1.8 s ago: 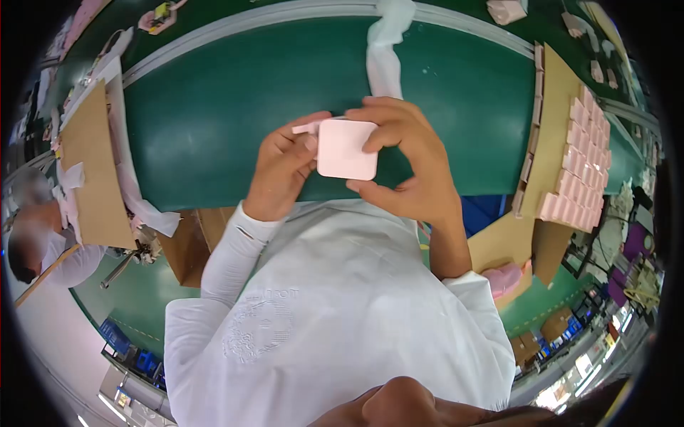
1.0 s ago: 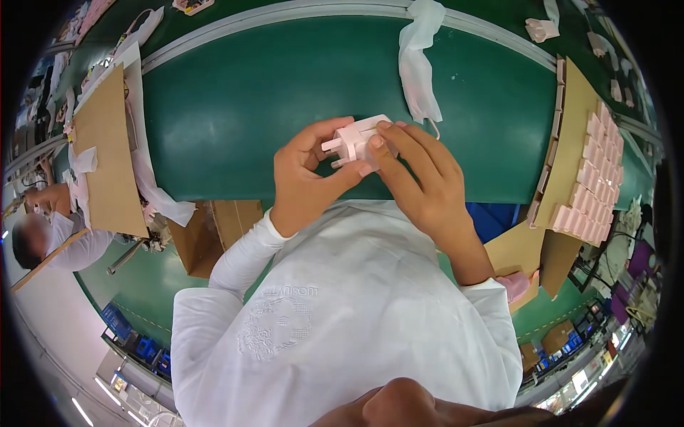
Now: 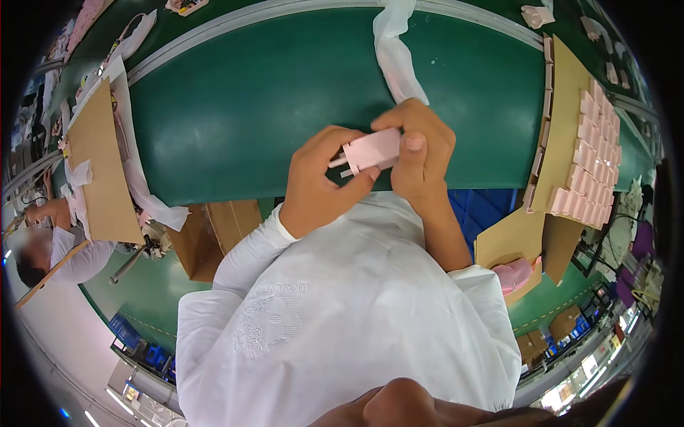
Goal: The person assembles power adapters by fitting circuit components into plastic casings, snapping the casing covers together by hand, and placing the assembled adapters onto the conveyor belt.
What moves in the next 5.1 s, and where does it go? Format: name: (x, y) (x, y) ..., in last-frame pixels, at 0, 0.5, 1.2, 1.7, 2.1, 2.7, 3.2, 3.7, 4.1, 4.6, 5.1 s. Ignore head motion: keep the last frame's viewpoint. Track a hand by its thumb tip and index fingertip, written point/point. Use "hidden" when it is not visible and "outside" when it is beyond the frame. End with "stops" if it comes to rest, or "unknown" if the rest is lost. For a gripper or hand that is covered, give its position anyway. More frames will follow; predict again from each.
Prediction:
closed pink power adapter with cord: (372, 151) (366, 155) (370, 164) (354, 216) (353, 240) (352, 208) outside hidden hidden hidden hidden
open pink power adapter with circuit board and cord: (187, 4) (187, 4) (187, 4) (187, 4) (187, 4) (187, 4) (187, 4) (187, 4) (187, 4) outside (366, 71)
left hand: (367, 170)/(362, 136) (383, 176)/(362, 143) (378, 180)/(365, 152) (337, 132)/(386, 132) (383, 180)/(420, 180) (363, 164)/(379, 133) (302, 283)/(310, 261) (324, 426)/outside (347, 388)/(354, 388) outside (360, 110)/(355, 49)
right hand: (407, 126)/(388, 126) (420, 127)/(387, 129) (406, 118)/(376, 145) (384, 182)/(353, 171) (347, 246)/(327, 183) (358, 172)/(339, 154) outside (474, 67)/(483, 41) (493, 113)/(501, 95) (472, 113)/(481, 100) (407, 163)/(429, 120)

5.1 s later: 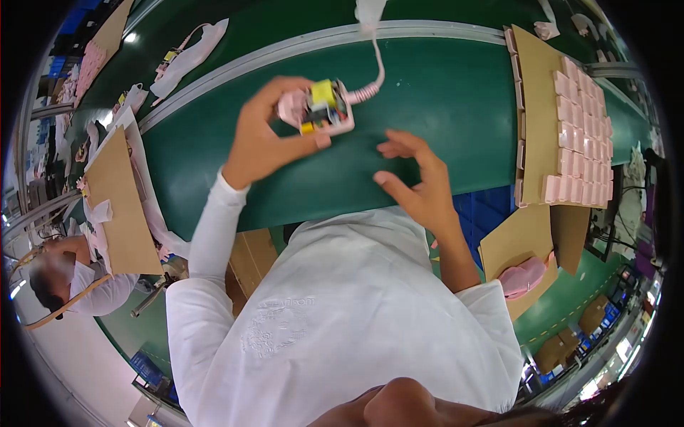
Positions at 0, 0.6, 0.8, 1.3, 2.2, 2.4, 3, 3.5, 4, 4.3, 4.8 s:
open pink power adapter with circuit board and cord: (322, 108) (337, 175) (330, 159) (345, 175) (353, 172) (355, 173) (353, 167) (358, 170) (354, 171) stops
pink plastic casing cover: (553, 189) (553, 189) (553, 189) (553, 189) (553, 189) (553, 189) (553, 189) (551, 184) (474, 136) (463, 136) (462, 138)
left hand: (325, 140)/(314, 91) (305, 158)/(331, 147) (301, 157)/(319, 140) (329, 173)/(340, 155) (336, 175)/(341, 160) (333, 168)/(340, 153) (324, 159)/(337, 147) (340, 184)/(338, 155) (337, 184)/(337, 158) (343, 199)/(340, 166) (339, 193)/(336, 162)
right hand: (378, 178)/(390, 138) (347, 198)/(347, 147) (357, 193)/(368, 184) (345, 176)/(337, 157) (341, 173)/(341, 159) (351, 171)/(349, 155) (565, 187)/(563, 195) (542, 185)/(547, 189) (472, 153)/(478, 150) (461, 152)/(472, 125) (474, 153)/(489, 133)

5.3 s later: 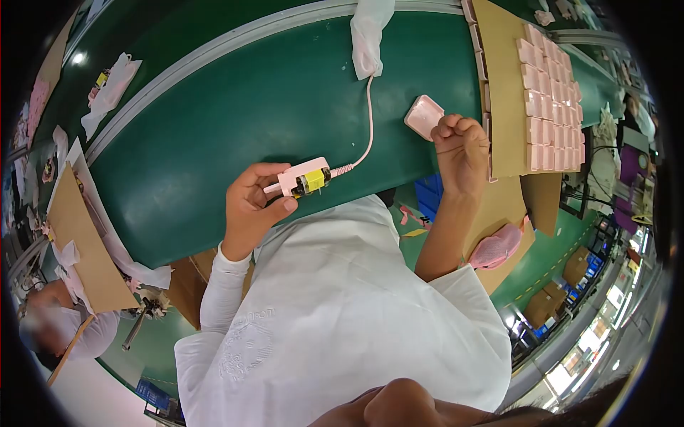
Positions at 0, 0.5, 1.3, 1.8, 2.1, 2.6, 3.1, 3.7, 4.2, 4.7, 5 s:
right hand: (480, 133)/(458, 122) (507, 176)/(461, 107) (500, 139)/(476, 152) (482, 164)/(463, 174) (463, 164)/(442, 185) (453, 162)/(439, 163) (418, 189)/(418, 193) (482, 183)/(470, 174) (497, 182)/(483, 171) (511, 178)/(497, 139) (506, 174)/(497, 168)

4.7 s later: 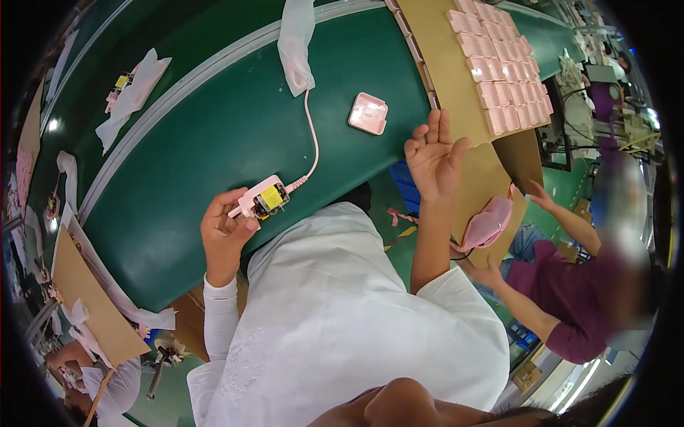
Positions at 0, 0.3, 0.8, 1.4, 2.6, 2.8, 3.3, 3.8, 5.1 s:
open pink power adapter with circuit board and cord: (265, 199) (263, 200) (261, 198) (256, 197) (214, 183) stops
left hand: (255, 217)/(245, 190) (253, 220)/(242, 192) (258, 217)/(244, 189) (249, 210)/(242, 188) (102, 221)/(121, 59) (204, 242)/(172, 90) (88, 300)/(130, 70) (224, 310)/(289, 122) (148, 255)/(262, 103)
right hand: (469, 142)/(443, 110) (463, 141)/(450, 137) (445, 139)/(437, 139) (446, 143)/(432, 141) (262, 291)/(219, 201) (289, 294)/(243, 177) (286, 335)/(225, 210) (283, 269)/(325, 90) (274, 250)/(291, 106)

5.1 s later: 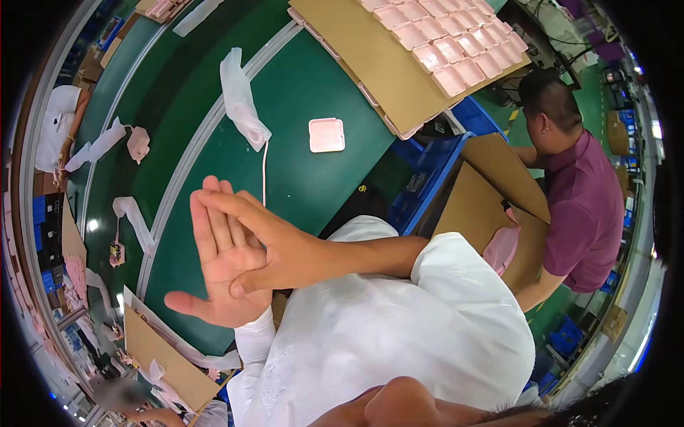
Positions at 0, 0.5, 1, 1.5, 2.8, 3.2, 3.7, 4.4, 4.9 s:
left hand: (161, 299)/(200, 194) (155, 311)/(175, 199) (127, 293)/(138, 210) (284, 276)/(228, 243) (188, 248)/(208, 236) (180, 244)/(205, 232) (168, 232)/(204, 241) (176, 220)/(211, 227) (187, 219)/(217, 221)
right hand: (242, 284)/(203, 197) (218, 282)/(185, 217) (218, 259)/(196, 186) (219, 219)/(170, 214) (260, 221)/(195, 245) (250, 256)/(200, 236) (241, 301)/(205, 238) (247, 303)/(206, 221) (243, 294)/(207, 215)

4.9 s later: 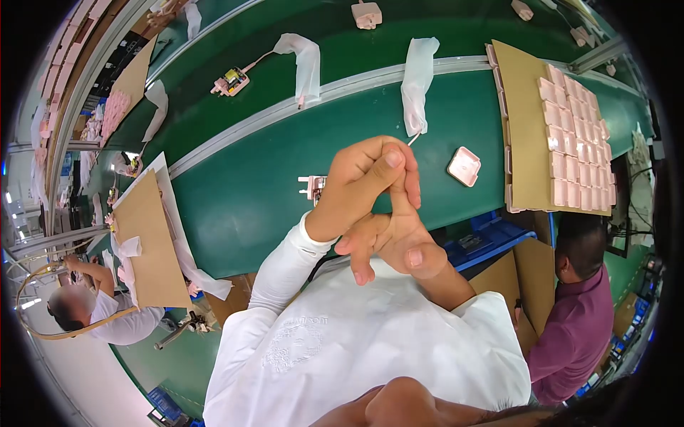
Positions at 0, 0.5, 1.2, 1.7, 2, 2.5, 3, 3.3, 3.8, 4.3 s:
left hand: (398, 147)/(410, 169) (373, 114)/(405, 168) (394, 149)/(404, 188) (389, 164)/(409, 177) (376, 149)/(390, 188) (357, 147)/(390, 152) (379, 181)/(379, 170) (371, 170)/(366, 169) (342, 148)/(360, 161) (368, 153)/(371, 161)
right hand: (421, 253)/(379, 155) (421, 264)/(379, 157) (407, 270)/(374, 172) (453, 258)/(377, 167) (393, 278)/(362, 174) (438, 278)/(389, 166) (388, 275)/(382, 166) (390, 275)/(374, 170) (418, 271)/(377, 167) (447, 254)/(418, 177)

